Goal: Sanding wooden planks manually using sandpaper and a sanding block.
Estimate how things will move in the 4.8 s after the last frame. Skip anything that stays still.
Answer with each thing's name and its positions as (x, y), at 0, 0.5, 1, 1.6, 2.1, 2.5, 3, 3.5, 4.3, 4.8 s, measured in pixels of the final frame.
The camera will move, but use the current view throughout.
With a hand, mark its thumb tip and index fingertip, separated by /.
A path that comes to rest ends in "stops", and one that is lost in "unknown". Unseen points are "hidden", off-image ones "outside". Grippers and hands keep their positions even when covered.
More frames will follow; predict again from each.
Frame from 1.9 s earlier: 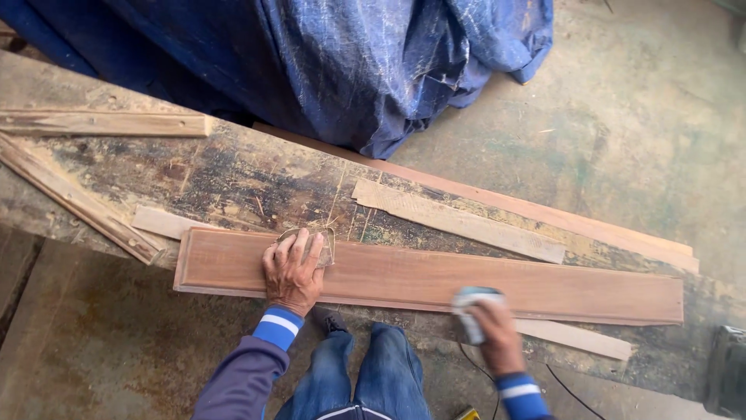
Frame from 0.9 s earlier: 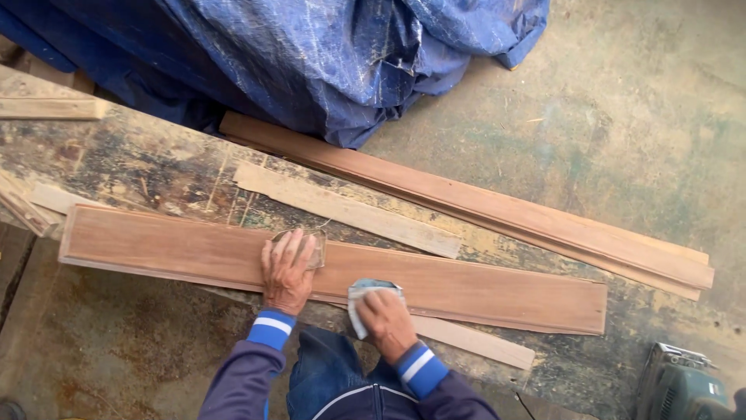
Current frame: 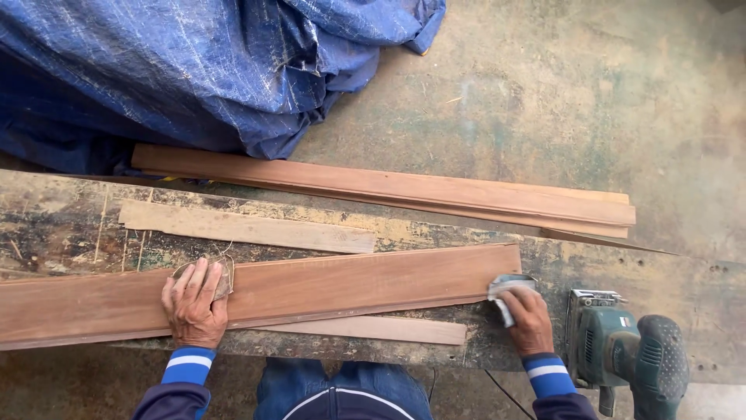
sanding block: (210, 278) (208, 274) (208, 271) (207, 271) (200, 271) (199, 278) (194, 285) (189, 284) (159, 294) (159, 288)
folded blue-white sandpaper: (511, 294) (504, 290) (546, 291) (510, 267) (471, 265) (343, 296) (307, 303) (314, 295) (305, 279) (267, 279)
left hand: (224, 286)/(218, 265) (225, 284)/(218, 263) (224, 283)/(219, 261) (221, 282)/(215, 259) (216, 284)/(208, 259) (215, 291)/(206, 264) (212, 297)/(201, 268) (206, 298)/(193, 268) (164, 308)/(166, 282) (162, 306)/(169, 278)
right hand: (490, 305)/(490, 293) (485, 306)/(486, 291) (544, 303)/(536, 288) (485, 283)/(483, 260) (448, 287)/(448, 261) (363, 312)/(341, 288) (316, 327)/(294, 298) (312, 313)/(306, 286) (289, 290)/(287, 267) (267, 299)/(251, 269)

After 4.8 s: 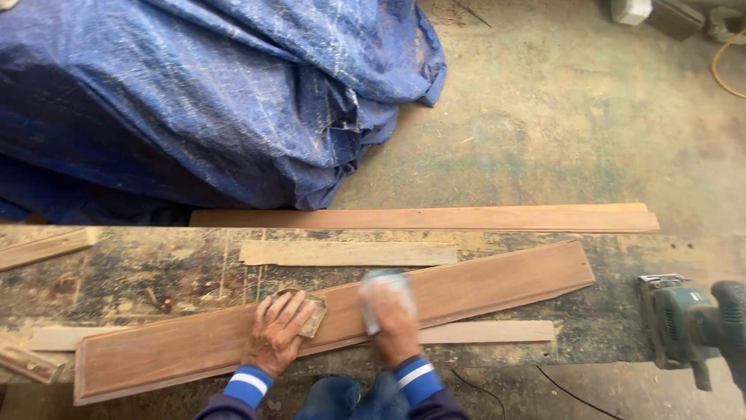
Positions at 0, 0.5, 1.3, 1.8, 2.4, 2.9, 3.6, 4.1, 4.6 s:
sanding block: (303, 314) (295, 314) (304, 316) (454, 302) (460, 296) (493, 286) (433, 307) (516, 301) (300, 316)
folded blue-white sandpaper: (386, 297) (395, 319) (576, 288) (578, 286) (580, 284) (581, 284) (581, 281) hidden hidden
left hand: (304, 331)/(313, 302) (298, 327)/(305, 302) (308, 328)/(318, 303) (447, 311)/(470, 291) (456, 307)/(470, 287) (497, 302)/(502, 276) (446, 327)/(451, 297) (517, 325)/(523, 296) (323, 328)/(303, 300)
right hand: (387, 317)/(372, 289) (405, 334)/(394, 304) (558, 303)/(551, 277) (565, 307)/(563, 273) (567, 305)/(564, 271) stops

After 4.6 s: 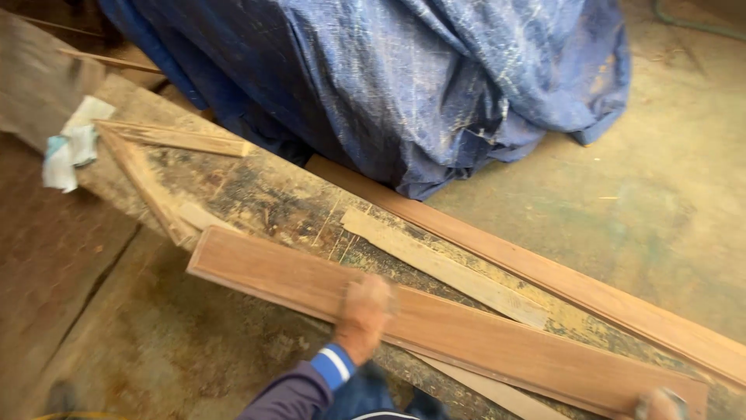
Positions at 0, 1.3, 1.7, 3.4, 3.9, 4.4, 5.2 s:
sanding block: (373, 296) (471, 332) (444, 320) (471, 315) (371, 298) (177, 257) (376, 309)
folded blue-white sandpaper: hidden (622, 400) (629, 397) hidden hidden (529, 341) (505, 354)
left hand: (387, 316)/(381, 284) (466, 365)/(482, 331) (448, 348)/(463, 314) (487, 340)/(479, 304) (392, 314)/(379, 297) (211, 256)/(198, 241) (386, 338)/(393, 300)

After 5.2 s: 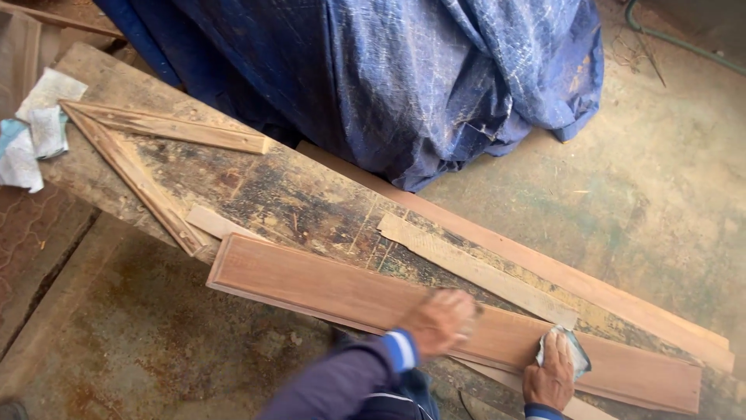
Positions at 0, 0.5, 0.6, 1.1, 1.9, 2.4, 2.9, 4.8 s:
wide reddish wooden plank: (449, 324) (449, 324) (449, 324) (449, 324) (451, 324) (433, 329) (439, 343) (362, 235)
sanding block: (455, 313) (436, 310) (487, 322) (361, 308) (365, 271) (416, 308) (404, 347) (314, 353)
folded blue-white sandpaper: (563, 351) (565, 354) (565, 353) (573, 351) (538, 364) (450, 379) (439, 378) (430, 212)
left hand: (468, 341)/(474, 305) (452, 335)/(453, 315) (501, 350)/(506, 321) (367, 337)/(379, 304) (376, 276)/(378, 268) (419, 317)/(411, 306) (410, 351)/(406, 338) (305, 346)/(313, 334)
right hand: (543, 364)/(552, 332) (546, 371)/(554, 336) (544, 372)/(553, 336) (552, 367)/(558, 333) (548, 365)/(553, 348) (467, 378)/(458, 361) (460, 381)/(455, 362) (444, 236)/(433, 235)

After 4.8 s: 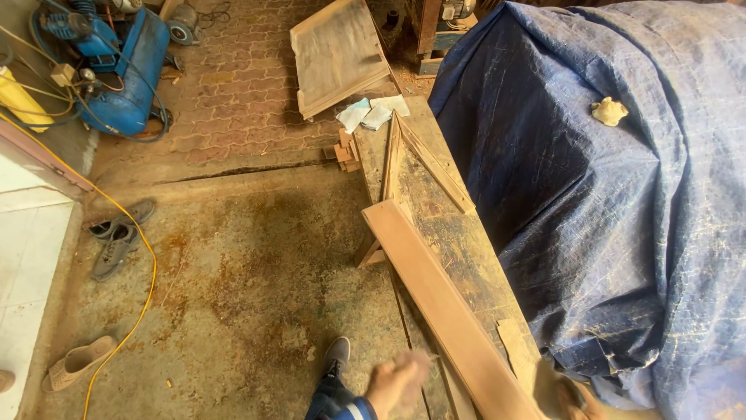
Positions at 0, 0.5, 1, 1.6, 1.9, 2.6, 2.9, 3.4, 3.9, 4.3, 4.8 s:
wide reddish wooden plank: (460, 338) (462, 350) (465, 372) stops
sanding block: (408, 373) (395, 205) (387, 187) (382, 201) (382, 195) (377, 204) (378, 207) (377, 207) (375, 206) (378, 211) (405, 216)
folded blue-white sandpaper: (557, 390) (513, 378) (464, 365) (460, 287) (408, 188) (440, 257) (450, 294) (508, 406) outside (448, 290) (450, 328)
left hand: (411, 363)/(418, 362) (387, 209)/(399, 200) (379, 194)/(396, 187) (380, 207)/(390, 206) (375, 207)/(390, 205) (375, 207)/(389, 208) (374, 209)/(389, 212) (369, 211)/(386, 213) (368, 210)/(385, 212) (370, 215)/(386, 217) (403, 218)/(408, 214)

